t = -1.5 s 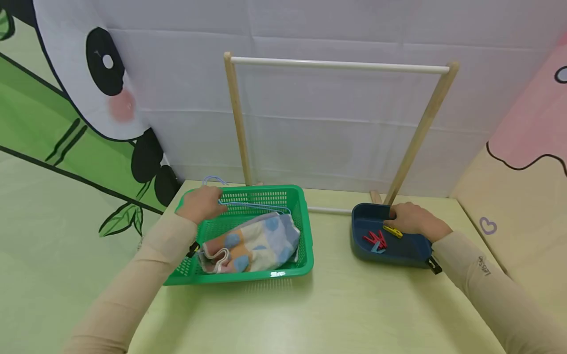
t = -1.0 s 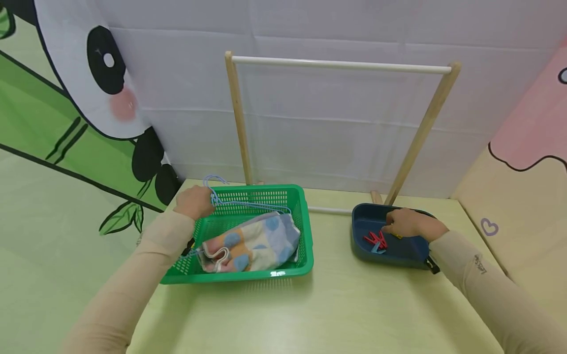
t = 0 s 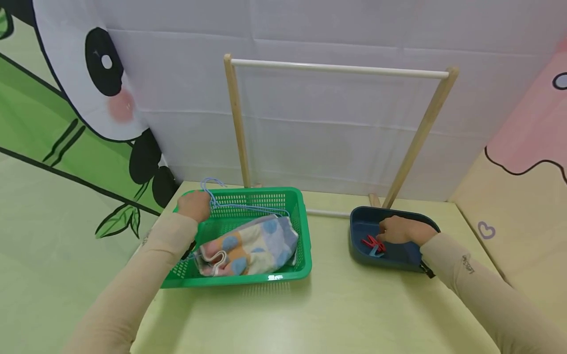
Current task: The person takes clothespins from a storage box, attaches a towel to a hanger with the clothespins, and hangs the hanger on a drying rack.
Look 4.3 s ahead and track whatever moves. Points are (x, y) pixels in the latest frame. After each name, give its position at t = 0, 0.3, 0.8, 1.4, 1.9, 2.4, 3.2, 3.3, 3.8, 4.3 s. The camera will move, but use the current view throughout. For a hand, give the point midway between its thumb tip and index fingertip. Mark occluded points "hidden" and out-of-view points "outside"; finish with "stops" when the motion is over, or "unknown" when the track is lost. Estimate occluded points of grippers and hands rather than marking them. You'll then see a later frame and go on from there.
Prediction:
light blue wire hanger: (214, 203) (214, 203) (215, 201) (218, 200) (219, 198) (222, 196) (224, 192) (224, 191) (227, 187) (225, 177)
light blue clothespin: (375, 253) (375, 253) (375, 253) (375, 253) (375, 253) (372, 252) (369, 251) (369, 251) (367, 248) (365, 238)
left hand: (199, 206) (201, 206) (205, 205) (209, 204) (213, 199) (217, 198) (219, 195) (219, 194) (220, 190) (220, 179)
right hand: (368, 238) (368, 242) (366, 250) (367, 252) (367, 252) (368, 254) (364, 251) (364, 250) (364, 243) (363, 234)

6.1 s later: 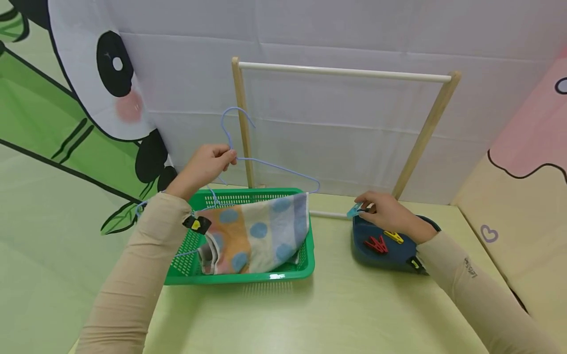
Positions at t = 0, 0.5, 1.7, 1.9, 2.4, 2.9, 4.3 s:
light blue clothespin: (353, 211) (343, 201) (317, 197) (315, 197) (309, 198) (305, 198) (303, 196)
right hand: (348, 208) (339, 200) (313, 196) (310, 196) (304, 197) (300, 197) (294, 196)

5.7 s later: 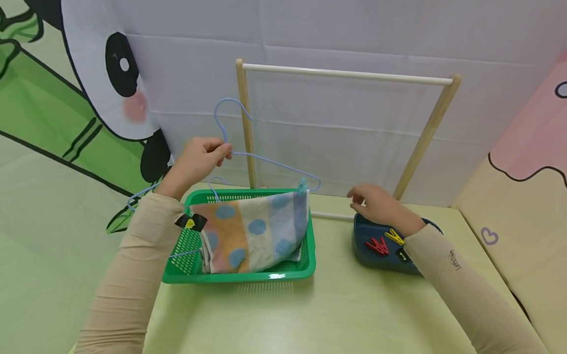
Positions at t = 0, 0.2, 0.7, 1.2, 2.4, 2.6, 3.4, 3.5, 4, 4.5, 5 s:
light blue wire hanger: (229, 152) (228, 150) (226, 143) (227, 138) (249, 148) (249, 145) (263, 146) (265, 147) (271, 150) (277, 152) (282, 155)
pastel polka-dot towel: (253, 231) (253, 230) (254, 225) (257, 221) (268, 224) (269, 223) (284, 222) (285, 222) (289, 222) stops
light blue clothespin: (302, 186) (302, 185) (304, 179) (306, 173) (321, 181) (324, 178) (338, 172) (339, 173) (343, 174) (345, 177) (346, 178)
left hand: (224, 153) (223, 151) (223, 142) (223, 138) (244, 149) (244, 146) (256, 149) (257, 150) (264, 153) (271, 155) (276, 157)
right hand: (340, 203) (352, 210) (369, 227) (371, 237) (365, 250) (364, 249) (362, 245) (362, 245) (362, 240) (363, 242) (360, 237)

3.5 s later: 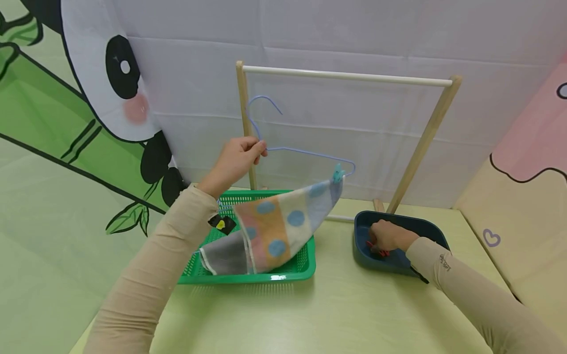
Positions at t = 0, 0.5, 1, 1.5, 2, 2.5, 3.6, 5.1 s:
light blue wire hanger: (264, 148) (270, 152) (277, 154) (282, 156) (286, 159) (286, 160) (285, 164) (284, 164)
pastel polka-dot towel: (284, 224) (289, 224) (290, 225) (292, 225) (293, 226) (294, 226) (294, 229) (290, 234)
light blue clothespin: (338, 174) (343, 175) (345, 178) stops
red clothespin: (370, 245) (371, 243) (372, 243) (370, 240) (367, 226) (355, 229) (326, 230) (296, 224)
left hand: (257, 151) (264, 155) (271, 156) (275, 159) (280, 160) (280, 162) (279, 165) (278, 169)
right hand: (363, 247) (362, 242) (364, 244) (360, 239) (355, 228) (342, 228) (320, 231) (293, 227)

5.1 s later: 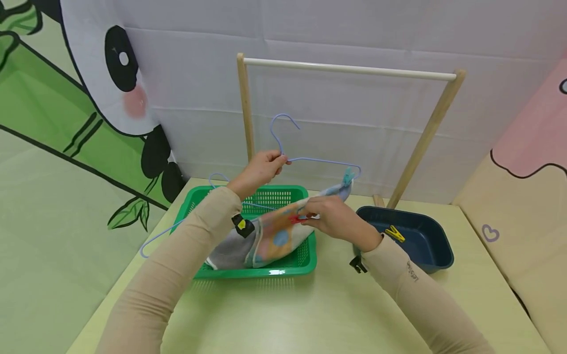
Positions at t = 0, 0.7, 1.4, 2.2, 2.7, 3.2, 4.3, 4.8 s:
red clothespin: (298, 219) (281, 214) (275, 213) (272, 214) (270, 214) (269, 214) (267, 214) (265, 216)
right hand: (294, 222) (280, 216) (272, 215) (268, 216) (267, 216) (266, 216) (263, 216) (261, 219)

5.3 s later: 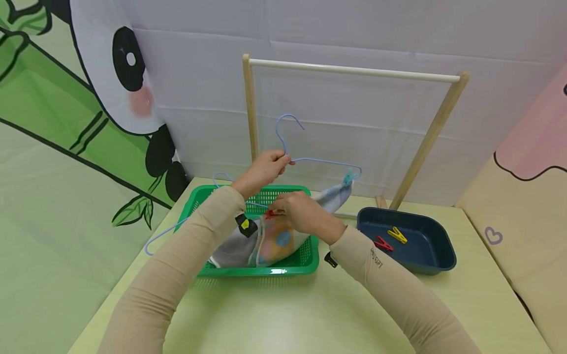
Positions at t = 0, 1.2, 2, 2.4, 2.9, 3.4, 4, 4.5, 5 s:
light blue wire hanger: (289, 159) (289, 158) (290, 161) (292, 161) (296, 165) (299, 161) (305, 146) (312, 139) (320, 132)
pastel polka-dot towel: (291, 232) (294, 229) (296, 224) (297, 224) (297, 224) (298, 222) (301, 214) (307, 208) (314, 203)
red clothespin: (269, 213) (268, 208) (268, 208) (269, 208) (268, 208) (269, 201) (272, 189) (280, 184) (288, 178)
left hand: (281, 164) (282, 162) (281, 165) (282, 167) (291, 168) (290, 166) (280, 159) (275, 157) (265, 160)
right hand: (265, 216) (286, 199) (313, 174) (316, 167) (316, 172) (319, 168) (325, 156) (333, 149) (344, 143)

